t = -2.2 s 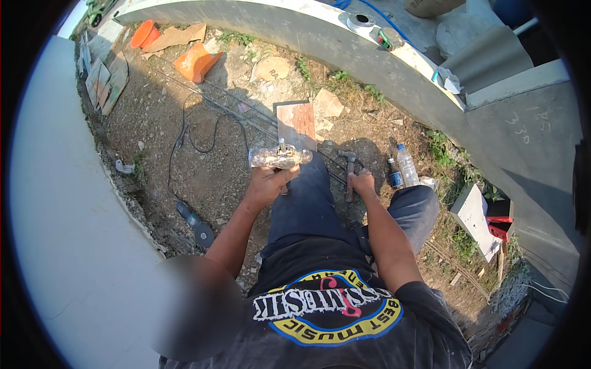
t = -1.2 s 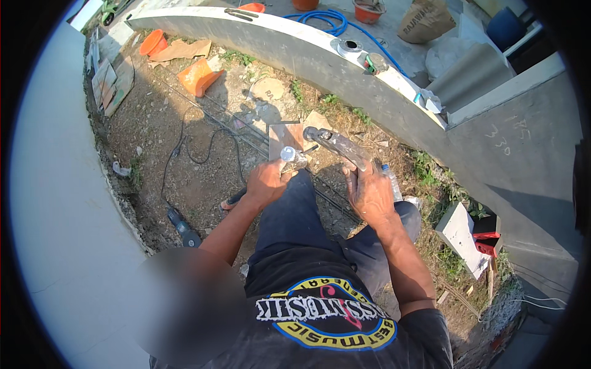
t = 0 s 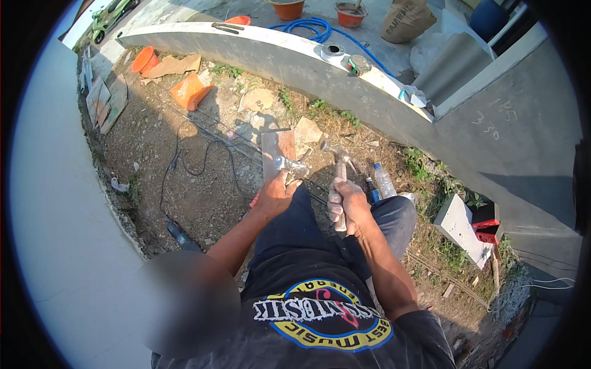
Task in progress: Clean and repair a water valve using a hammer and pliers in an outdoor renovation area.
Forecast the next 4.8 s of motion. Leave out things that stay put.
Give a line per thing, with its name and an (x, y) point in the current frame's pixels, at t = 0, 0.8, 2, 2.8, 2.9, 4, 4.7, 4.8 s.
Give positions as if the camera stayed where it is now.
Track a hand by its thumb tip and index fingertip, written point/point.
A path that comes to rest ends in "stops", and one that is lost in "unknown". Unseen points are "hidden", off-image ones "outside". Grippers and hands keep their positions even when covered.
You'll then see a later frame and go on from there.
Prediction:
ball-peen hammer with black and orange handle: (288, 170) (292, 175) (288, 164) (287, 162) (289, 162) (299, 185) (280, 202) (277, 198)
claw hammer with wooden handle: (340, 184) (381, 177) (359, 162) (369, 142) (367, 138) (328, 196) stops
short metal pin: hidden (315, 165) hidden hidden hidden (338, 176) (329, 198) (342, 194)
left hand: (298, 183)/(292, 176) (297, 185)/(290, 176) (294, 179)/(286, 168) (290, 176)/(282, 164) (291, 176)/(283, 165) (305, 197)/(308, 192) (281, 218)/(295, 200) (278, 217)/(291, 197)
right hand: (337, 180)/(334, 190) (361, 176)/(371, 167) (356, 165)/(364, 160) (376, 145)/(380, 142) (373, 145)/(378, 141) (338, 178)/(341, 175) (327, 206)/(329, 199) (342, 195)/(344, 192)

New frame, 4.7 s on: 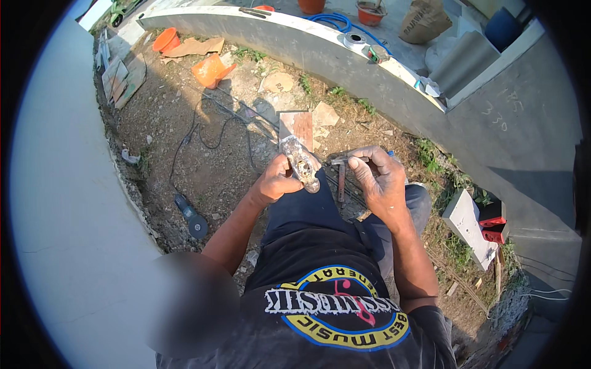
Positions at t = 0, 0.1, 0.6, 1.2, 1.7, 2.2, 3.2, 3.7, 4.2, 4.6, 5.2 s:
ball-peen hammer with black and orange handle: (299, 165) (297, 160) (282, 133) (313, 152) (432, 61) (453, 19) (339, 108) (309, 128) (335, 135) (341, 130) (348, 131)
short metal pin: (350, 157) (363, 154) (350, 160) (325, 145) (299, 130) (196, 174) (236, 135) (259, 220) hidden hidden hidden
chisel with red ribbed handle: (267, 179) (267, 179) (267, 179) (267, 179) (267, 179) (267, 179) (267, 179) (267, 179) (270, 182) (230, 216) (225, 232)
reddish wooden plank: (296, 150) (296, 150) (296, 150) (296, 150) (296, 150) (296, 150) (296, 150) (296, 150) (296, 150) (296, 150) (292, 175)
left hand: (299, 182)/(314, 164) (297, 178)/(311, 161) (268, 114)/(286, 117) (302, 136)/(318, 138) (315, 126)/(321, 126) (196, 181)/(197, 171) (242, 139)/(241, 142) (266, 219)/(264, 219) (278, 191)/(275, 188) (243, 218)/(239, 217) (298, 195)/(294, 196)
right hand: (349, 164)/(350, 159) (363, 155)/(365, 153) (353, 157)/(356, 160) (324, 165)/(318, 156) (410, 53)/(413, 69) outside/(451, 6) (333, 100)/(335, 106) (305, 135)/(305, 134) (330, 132)/(332, 129) (329, 119)/(332, 121) (336, 120)/(340, 121)

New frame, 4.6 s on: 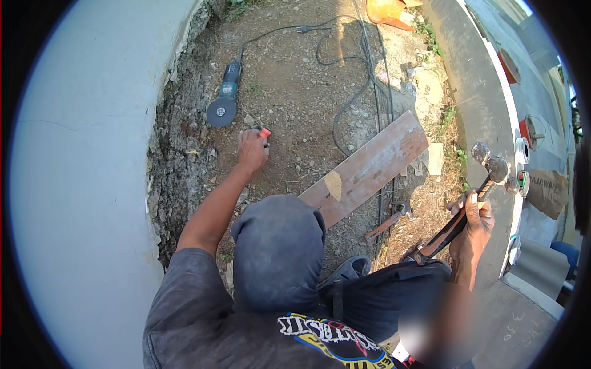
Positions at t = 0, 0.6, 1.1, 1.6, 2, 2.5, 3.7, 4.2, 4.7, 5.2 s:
ball-peen hammer with black and orange handle: (466, 212) (471, 222) (456, 193) (453, 205) (343, 134) (317, 140) (315, 142) (318, 142) (312, 143) (310, 142)
short metal pin: hidden hidden (261, 165) (260, 159) (259, 153) (291, 125) (295, 125) (303, 126) (297, 122) (297, 116)
chisel with red ribbed handle: (262, 136) (240, 145) stops
reddish wooden plank: (366, 172) (367, 174) (288, 141) (304, 155) (300, 159) stops
left hand: (269, 148)/(266, 144) (340, 188)/(335, 184) (274, 165)/(267, 169) (289, 183)/(281, 185) (272, 155)/(272, 154) (300, 126)/(302, 124) (305, 128)/(310, 128) (312, 129)/(317, 127) (306, 127)/(309, 125) (305, 124)/(305, 121)
right hand: (473, 193)/(468, 193) (477, 202)/(474, 204) (457, 179)/(454, 184) (447, 193)/(445, 198) (334, 146)/(333, 142) (306, 145)/(308, 138) (307, 148)/(309, 138) (306, 149)/(309, 140) (304, 148)/(306, 140) (334, 144)/(339, 138)

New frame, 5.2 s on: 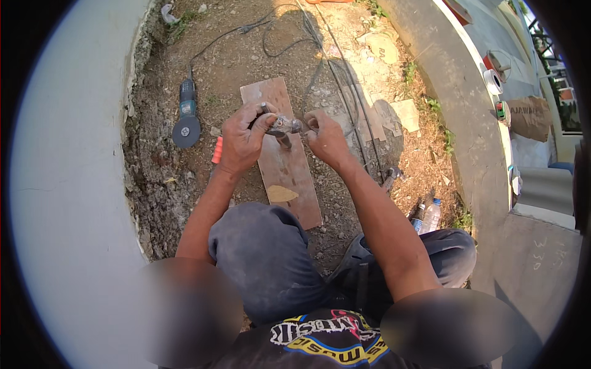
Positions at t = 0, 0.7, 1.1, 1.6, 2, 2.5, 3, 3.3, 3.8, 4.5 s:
claw hammer with wooden handle: (390, 179) (393, 153) (194, 22) (108, 87) (112, 111) (146, 99) (282, 119) (288, 127) (278, 120) (288, 121)
short metal pin: (261, 110) (266, 92) (272, 94) (277, 97) (276, 99) (276, 102) stops
left hand: (272, 115)/(271, 113) (271, 99)/(272, 99) (278, 98)/(278, 99) (282, 102)/(281, 99) (286, 106)/(285, 100) (287, 106)/(285, 102) (279, 109)/(280, 106) (278, 114)/(280, 108) (277, 108)/(278, 104) (283, 111)/(279, 108)
right hand: (307, 129)/(311, 122) (393, 143)/(399, 141) (332, 52)/(332, 29) (314, 68)/(311, 44) (318, 76)/(313, 52) (321, 90)/(317, 68) (340, 119)/(338, 98) (332, 132)/(331, 112) (331, 128)/(329, 108) (332, 128)/(331, 107)

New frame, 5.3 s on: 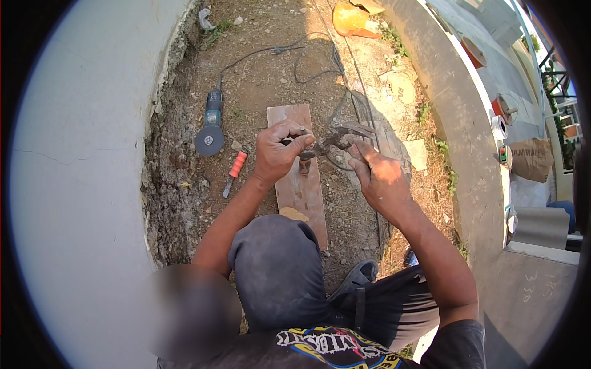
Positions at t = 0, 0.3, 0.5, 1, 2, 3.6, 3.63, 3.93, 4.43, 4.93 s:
claw hammer with wooden handle: (356, 154) (357, 155) (358, 151) (355, 128) (363, 114) (374, 137) (374, 137) (369, 137) (365, 124) (387, 115)
short metal pin: (297, 136) (299, 137) (304, 134) (307, 134) (312, 134) (306, 135) (307, 135) (308, 141) (315, 144) (316, 145)
left hand: (309, 138)/(306, 136) (312, 141)/(308, 137) (314, 140)/(309, 136) (315, 143)/(309, 138) (318, 140)/(313, 135) (306, 137)/(309, 132) (306, 139)/(308, 132) (314, 145)/(310, 140) (320, 150)/(314, 145) (321, 151)/(316, 146)
right hand: (355, 161)/(357, 142) (356, 161)/(356, 144) (359, 158)/(359, 139) (355, 136)/(355, 114) (365, 130)/(366, 101) (374, 147)/(374, 124) (373, 148)/(374, 124) (370, 148)/(369, 123) (366, 138)/(365, 110) (384, 129)/(388, 100)

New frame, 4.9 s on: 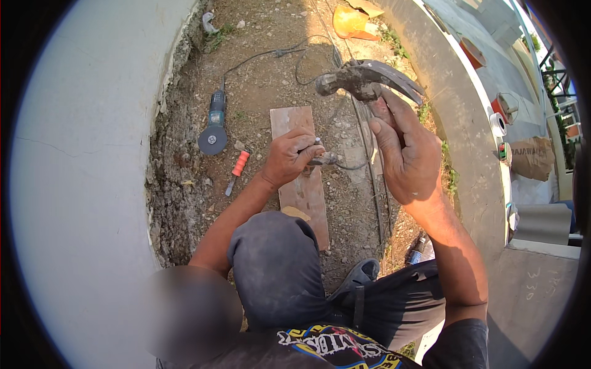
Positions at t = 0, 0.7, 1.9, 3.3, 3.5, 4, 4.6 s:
ball-peen hammer with black and orange handle: (314, 164) (309, 154) (306, 156) (306, 151) (290, 149) (273, 146) (286, 142)
claw hammer with wooden handle: (380, 109) (390, 146) (368, 90) (375, 146) (539, 133) (557, 126) (362, 146)
short metal pin: (316, 143) (306, 134) (309, 137) (317, 137) (306, 134) (291, 132) (305, 129)
left hand: (321, 149)/(316, 144) (314, 139)/(310, 136) (324, 152)/(319, 130) (323, 155)/(322, 143) (302, 150)/(304, 141) (287, 145)/(286, 141) (293, 145)/(291, 140)
right hand: (378, 123)/(380, 95) (387, 158)/(387, 141) (367, 110)/(371, 79) (378, 166)/(381, 162) (503, 145)/(489, 119) (532, 119)/(511, 111) (425, 147)/(417, 156)

